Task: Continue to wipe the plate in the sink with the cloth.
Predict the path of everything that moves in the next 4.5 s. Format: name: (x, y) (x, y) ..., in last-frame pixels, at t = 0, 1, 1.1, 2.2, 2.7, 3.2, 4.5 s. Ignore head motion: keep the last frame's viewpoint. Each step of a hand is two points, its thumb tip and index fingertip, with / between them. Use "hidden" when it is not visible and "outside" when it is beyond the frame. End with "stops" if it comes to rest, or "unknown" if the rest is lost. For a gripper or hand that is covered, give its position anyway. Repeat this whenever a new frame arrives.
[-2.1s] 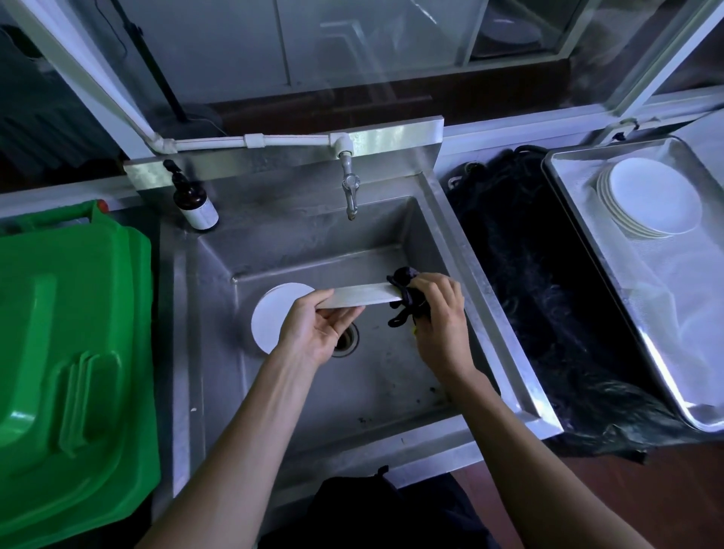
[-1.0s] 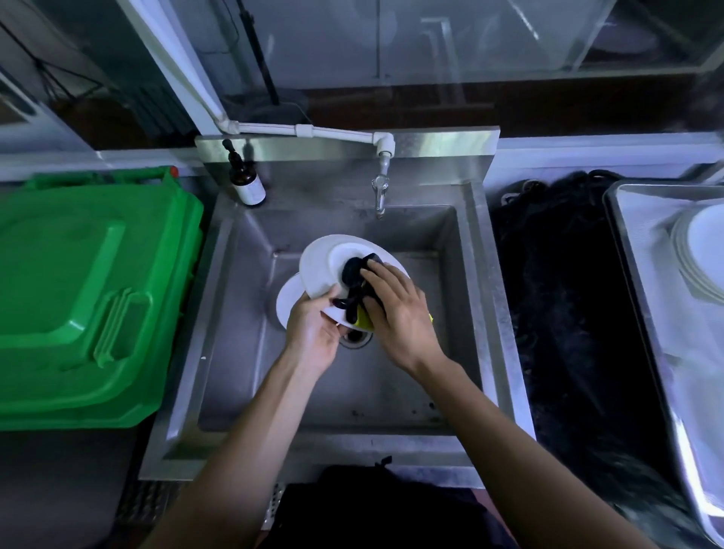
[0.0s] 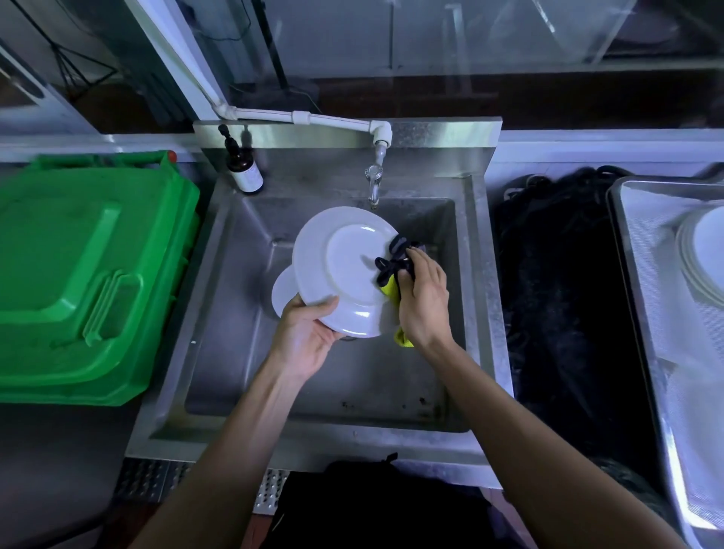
white plate: (351, 272) (387, 316) (386, 313) (358, 281) (358, 274) (356, 277) (388, 210)
black and yellow cloth: (397, 272) (359, 270) (358, 267) (378, 278) (399, 278) (400, 259) (418, 302)
left hand: (339, 299)/(345, 272) (365, 330)/(374, 311) (366, 328)/(372, 308) (352, 302)/(357, 280) (347, 307)/(354, 279) (336, 310)/(345, 284) (358, 229)/(360, 224)
right hand: (407, 270)/(412, 249) (363, 282)/(351, 260) (363, 279)/(352, 257) (379, 292)/(385, 265) (404, 283)/(417, 258) (405, 259)/(412, 231) (421, 306)/(439, 280)

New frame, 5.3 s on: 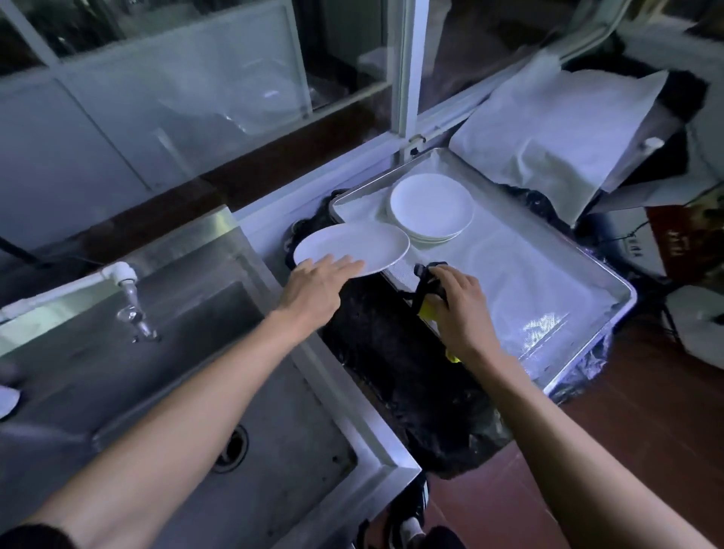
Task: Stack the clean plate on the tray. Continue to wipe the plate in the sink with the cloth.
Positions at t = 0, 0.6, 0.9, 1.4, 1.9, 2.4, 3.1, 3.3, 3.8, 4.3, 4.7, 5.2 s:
white plate: (352, 249) (420, 230) (419, 228) (423, 214) (420, 204) stops
white plate: (147, 464) (147, 464) (147, 464) (147, 464) (147, 464) (147, 464) (147, 464) (147, 464) (147, 464) (161, 458) (165, 458) (159, 467)
black and yellow cloth: (429, 293) (482, 275) (481, 265) (479, 259) (478, 257) (405, 250) (161, 421) (132, 461) (137, 461) (153, 462) stops
left hand: (319, 282)/(360, 257) (405, 256)/(435, 233) (406, 252)/(438, 228) (409, 247)/(436, 220) (429, 250)/(430, 224) (364, 286)/(362, 268) (135, 485)/(133, 464) (107, 519)/(103, 500) (116, 513)/(105, 509) (144, 510)/(141, 508) (155, 498)/(148, 506) (154, 508)/(143, 505)
right hand: (435, 301)/(429, 274) (490, 281)/(485, 256) (489, 271)/(484, 249) (488, 265)/(480, 242) (488, 264)/(479, 243) (414, 255)/(402, 232) (169, 422)/(153, 403) (141, 458)/(122, 443) (146, 458)/(126, 455) (162, 456)/(142, 459) (168, 456)/(148, 459) (168, 458)/(146, 458)

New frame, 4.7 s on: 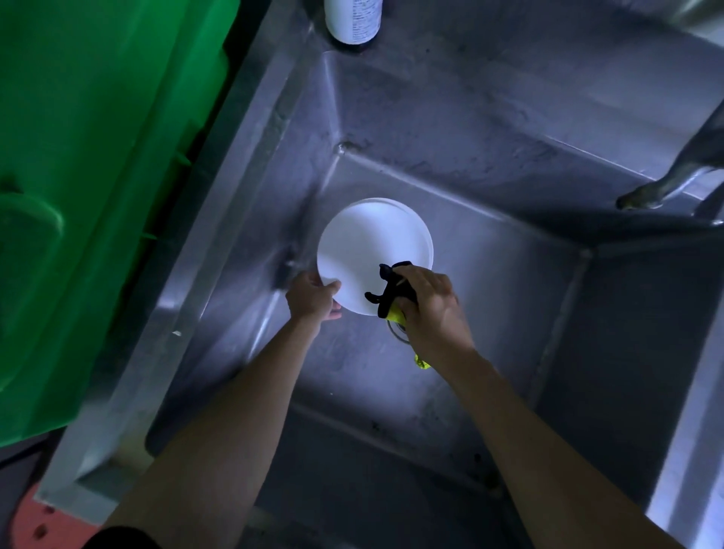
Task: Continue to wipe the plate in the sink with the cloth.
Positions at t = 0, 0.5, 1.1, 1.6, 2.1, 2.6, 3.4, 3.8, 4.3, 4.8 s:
white plate: (373, 258) (369, 268) (363, 295) (474, 365) (563, 460) (561, 500) (521, 408) (501, 373) (433, 345) (420, 371)
black and yellow cloth: (395, 293) (406, 309) (421, 353) (468, 389) (499, 446) (532, 401) (615, 422) (485, 409) (463, 433) (565, 380)
left hand: (339, 283)/(330, 284) (337, 300)/(334, 289) (341, 330)/(350, 291) (395, 431)/(435, 366) outside/(509, 493) outside/(480, 523) outside/(462, 457) (373, 534)/(444, 444) (298, 546)/(352, 413) (276, 545)/(336, 428)
right hand: (410, 302)/(391, 277) (418, 319)/(402, 288) (439, 368)/(422, 330) (475, 415)/(486, 344) (498, 523)/(520, 433) (525, 484)/(590, 351) (576, 471)/(657, 392) (463, 471)/(521, 361) (443, 500)/(500, 401) (544, 445)/(607, 344)

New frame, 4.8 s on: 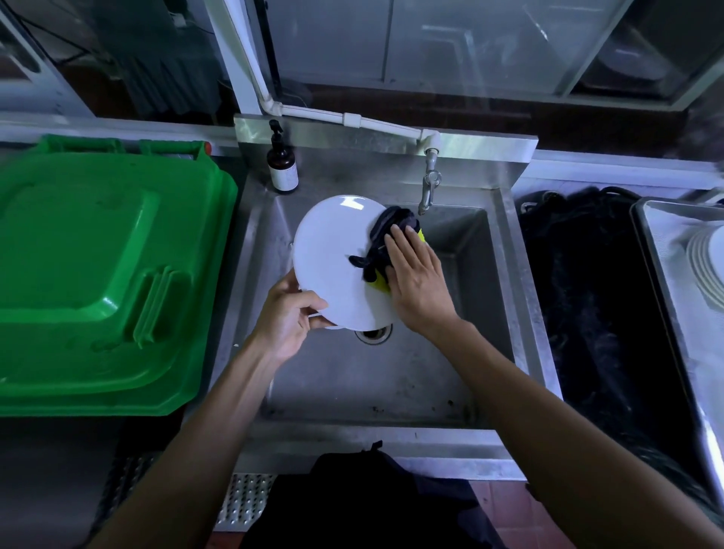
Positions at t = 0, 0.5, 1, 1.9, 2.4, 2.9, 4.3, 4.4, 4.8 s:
white plate: (352, 263) (359, 273) (371, 276) (368, 258) (364, 258) (363, 280) (374, 272) (374, 275) (346, 261)
black and yellow cloth: (388, 245) (344, 257) (341, 228) (372, 275) (406, 275) (416, 288) (424, 278) (423, 279) (419, 286)
left hand: (324, 306)/(331, 275) (323, 309)/(336, 274) (334, 314)/(344, 284) (345, 310)/(348, 270) (336, 311)/(342, 283) (316, 311)/(331, 286) (351, 269)/(361, 277) (351, 272)/(361, 275) (337, 272)/(334, 256)
right hand: (392, 264)/(394, 232) (355, 281)/(344, 248) (347, 250)/(343, 213) (370, 303)/(381, 269) (406, 273)/(420, 248) (410, 283)/(417, 262) (434, 288)/(430, 266) (435, 290)/(429, 268) (424, 300)/(421, 264)

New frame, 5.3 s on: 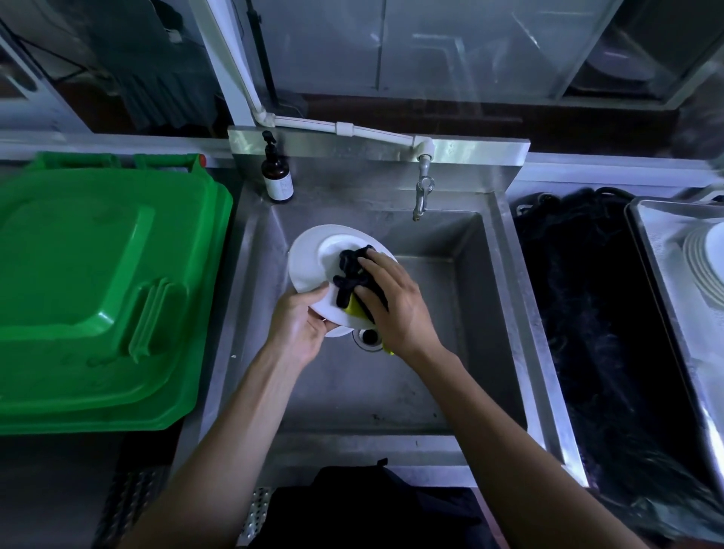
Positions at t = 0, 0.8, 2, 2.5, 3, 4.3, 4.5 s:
white plate: (342, 275) (338, 268) (376, 307) (359, 298) (357, 282) (359, 241) (380, 231)
black and yellow cloth: (358, 283) (384, 279) (350, 264) (370, 253) (367, 274) (402, 297) (411, 307)
left hand: (332, 288)/(335, 274) (331, 290)/(330, 274) (354, 322)/(361, 308) (344, 317)/(351, 303) (345, 309)/(352, 289) (344, 267)/(347, 250) (369, 258)/(372, 238)
right hand: (362, 289)/(363, 262) (386, 285)/(395, 262) (349, 284)/(340, 257) (374, 259)/(377, 233) (363, 295)/(368, 263) (406, 292)/(417, 267) (413, 308)/(424, 281)

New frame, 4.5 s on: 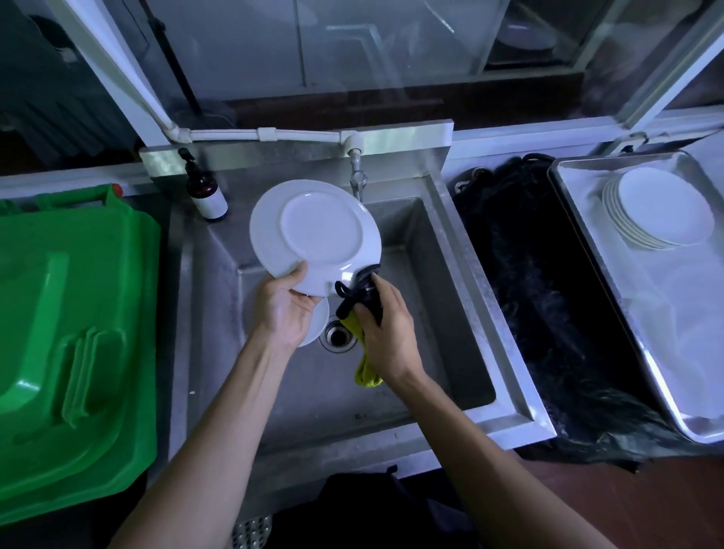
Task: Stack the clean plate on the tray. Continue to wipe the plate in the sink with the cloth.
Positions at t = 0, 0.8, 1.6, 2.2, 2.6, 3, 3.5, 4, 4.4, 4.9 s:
white plate: (316, 235) (523, 212) (657, 214) (654, 216) (647, 208) (647, 206) (647, 206) (647, 206) hidden hidden
black and yellow cloth: (361, 306) (588, 289) outside (723, 276) (721, 272) (721, 271) (637, 234) (420, 269) (324, 302) (308, 300)
left hand: (309, 266)/(309, 245) (499, 232)/(500, 240) (644, 229)/(687, 222) (632, 242)/(682, 225) (643, 249)/(669, 218) (654, 247)/(655, 226) (556, 257)/(551, 243) (369, 303)/(366, 285) (285, 336)/(282, 325) (276, 332)/(267, 325)
right hand: (362, 307)/(369, 277) (587, 284)/(597, 256) outside outside outside outside (640, 246)/(635, 217) (431, 274)/(416, 251) (336, 307)/(319, 287) (318, 302)/(303, 291)

